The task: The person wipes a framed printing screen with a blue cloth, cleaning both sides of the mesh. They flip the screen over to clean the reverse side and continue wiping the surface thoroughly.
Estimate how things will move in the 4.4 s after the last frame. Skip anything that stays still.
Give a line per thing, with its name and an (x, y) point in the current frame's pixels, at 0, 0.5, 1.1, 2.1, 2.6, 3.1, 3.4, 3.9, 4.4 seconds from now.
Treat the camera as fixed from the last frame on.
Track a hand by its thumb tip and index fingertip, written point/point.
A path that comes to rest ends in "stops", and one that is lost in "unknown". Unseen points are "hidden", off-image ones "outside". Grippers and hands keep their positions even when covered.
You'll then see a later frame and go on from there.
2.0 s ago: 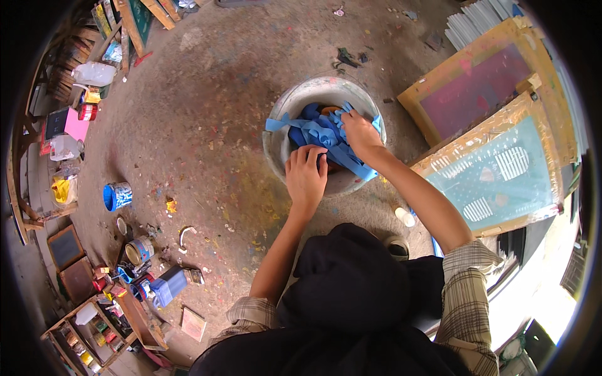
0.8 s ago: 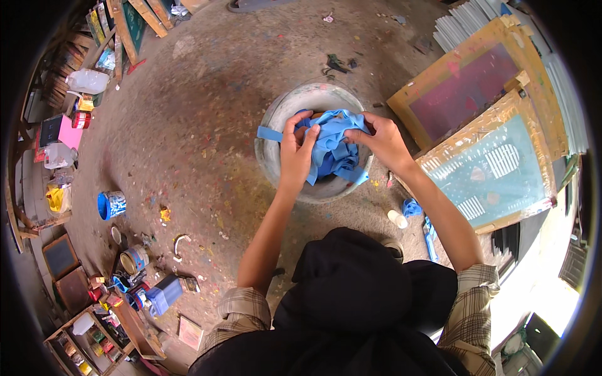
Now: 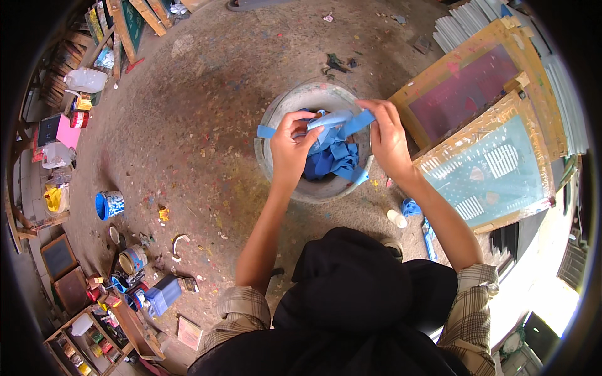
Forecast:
light blue cloth: (337, 121) (338, 128) (332, 136) (447, 195) (449, 223) (429, 222) (448, 220) (421, 215) (423, 218)
small translucent plastic bottle: (397, 218) (397, 218) (397, 218) (397, 218) (397, 218) (397, 218) (397, 218) (392, 215) (425, 224)
left hand: (324, 130)/(315, 119) (336, 139)/(325, 125) (313, 127)/(311, 125) (439, 198)/(446, 168) (430, 221)/(437, 206) (412, 207)/(406, 202) (379, 215)/(388, 192) (388, 221)/(393, 208) (410, 225)/(414, 210)
right hand: (368, 123)/(359, 110) (338, 136)/(340, 124) (349, 132)/(347, 120) (450, 209)/(455, 197) (469, 222)/(473, 215) (453, 228)/(449, 222) (451, 221)/(451, 216) (429, 222)/(431, 215) (425, 223)/(424, 218)

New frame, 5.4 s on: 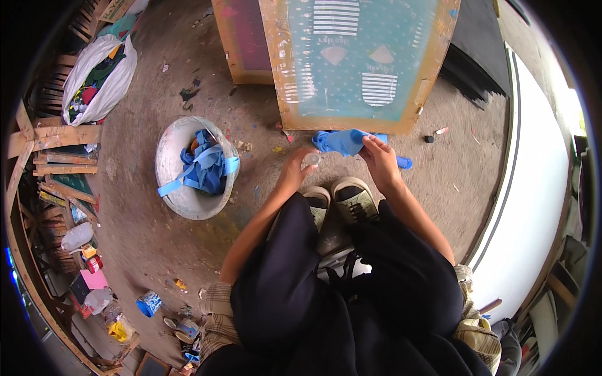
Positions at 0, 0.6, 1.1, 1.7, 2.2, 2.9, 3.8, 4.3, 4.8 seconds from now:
light blue cloth: (346, 142) (370, 62) (366, 64) (347, 38) (353, 36) (353, 36) (358, 44) (365, 49) (362, 46)
left hand: (317, 166)/(315, 151) (297, 134)/(293, 119) (288, 121)/(287, 110) (296, 96)/(275, 82) (309, 104)/(280, 75) (314, 111)/(288, 74) stops
right hand: (366, 136)/(357, 132) (346, 70)/(341, 52) (360, 82)/(347, 62) (338, 73)/(318, 54) (337, 70)/(320, 56) (345, 63)/(329, 47) (356, 66)/(343, 46) (359, 78)/(347, 53) (361, 76)/(347, 54)

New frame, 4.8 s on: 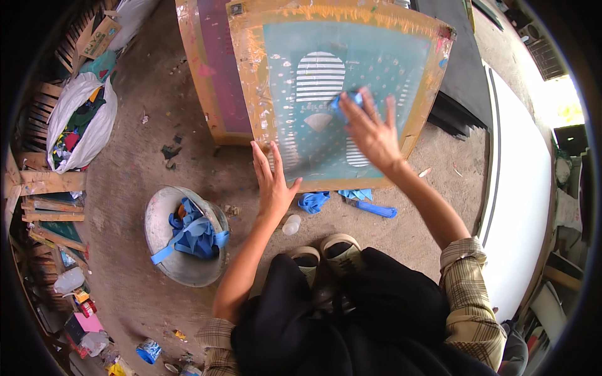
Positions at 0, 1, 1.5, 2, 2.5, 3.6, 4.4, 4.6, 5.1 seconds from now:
light blue cloth: (347, 103) (290, 120) (308, 118) (336, 112) (290, 131) (327, 130) (307, 119) (301, 170) (314, 208)
right hand: (346, 135)/(332, 115) (309, 137)/(298, 112) (330, 132)/(311, 115) (351, 133)/(338, 115) (311, 146)/(296, 126) (351, 141)/(334, 128) (333, 146)/(309, 132) (327, 171)/(306, 166) (325, 199)/(322, 189)

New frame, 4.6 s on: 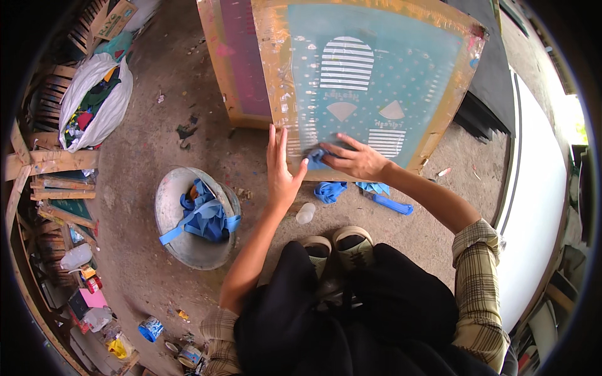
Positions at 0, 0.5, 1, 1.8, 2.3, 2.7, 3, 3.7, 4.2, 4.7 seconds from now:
light blue cloth: (318, 158) (329, 198) (343, 193) (332, 218) (321, 195) (321, 202) (321, 198) (317, 197) (322, 199) (329, 197)
left hand: (305, 159)/(285, 128) (330, 195)/(330, 176) (312, 202)/(304, 197) (326, 216)/(324, 201) (316, 202)/(310, 194) (319, 202)/(319, 192) (311, 200)/(309, 192) (318, 204)/(297, 180) (314, 203)/(304, 181) (313, 217)/(313, 199)
right hand: (345, 160)/(324, 154) (342, 190)/(339, 180) (375, 193)/(371, 189) (357, 188)/(350, 183) (333, 181)/(333, 175) (326, 202)/(326, 189) (340, 187)/(336, 188) (328, 195)/(327, 189) (328, 196)/(334, 190) (333, 194)/(334, 186)

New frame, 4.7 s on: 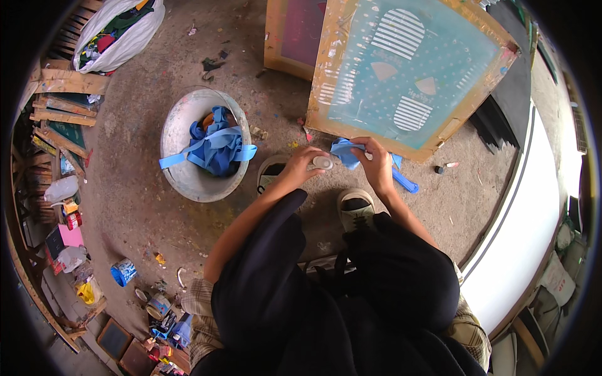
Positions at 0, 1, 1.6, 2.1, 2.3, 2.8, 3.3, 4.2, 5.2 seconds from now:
light blue cloth: (347, 152) (341, 147) (341, 147) (341, 147) (351, 145) (387, 89) (381, 90) (373, 74) (389, 68)
small translucent plastic bottle: (322, 163) (330, 151) (336, 154) (336, 153) (328, 156) (323, 166) stops
left hand: (323, 173)/(327, 154) (333, 159)/(325, 145) (333, 160)/(327, 148) (333, 161)/(327, 148) (331, 164)/(327, 150) (327, 174)/(324, 159) (325, 177)/(324, 160) stops
right hand: (352, 150)/(354, 143) (351, 150)/(348, 140) (350, 149)/(346, 142) (352, 149)/(346, 143) (371, 144)/(364, 138) (377, 101)/(376, 80) (376, 110)/(364, 88) (372, 97)/(351, 81) (377, 90)/(363, 69)

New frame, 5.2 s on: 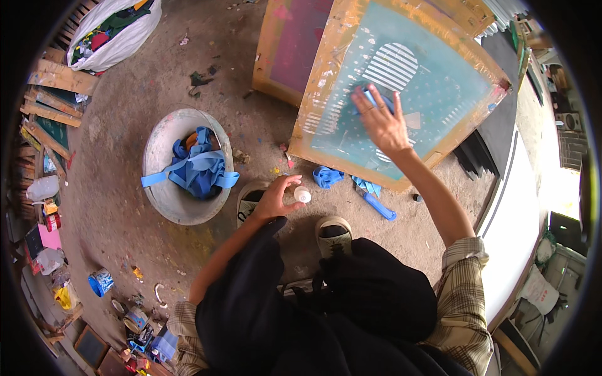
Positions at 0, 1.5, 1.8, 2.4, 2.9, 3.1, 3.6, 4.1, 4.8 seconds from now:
light blue cloth: (376, 100) (373, 105) (380, 92) (367, 102) (376, 113) (367, 123) (358, 141) (364, 142) (360, 119)
left hand: (304, 206)/(299, 177) (295, 199)/(290, 172) stops
right hand: (362, 121)/(350, 100) (367, 125)/(350, 108) (372, 111)/(359, 89) (364, 117)/(350, 96) (368, 131)/(353, 113) (364, 139)/(345, 125) (360, 153)/(343, 140) (370, 148)/(354, 132) (357, 137)/(341, 121)

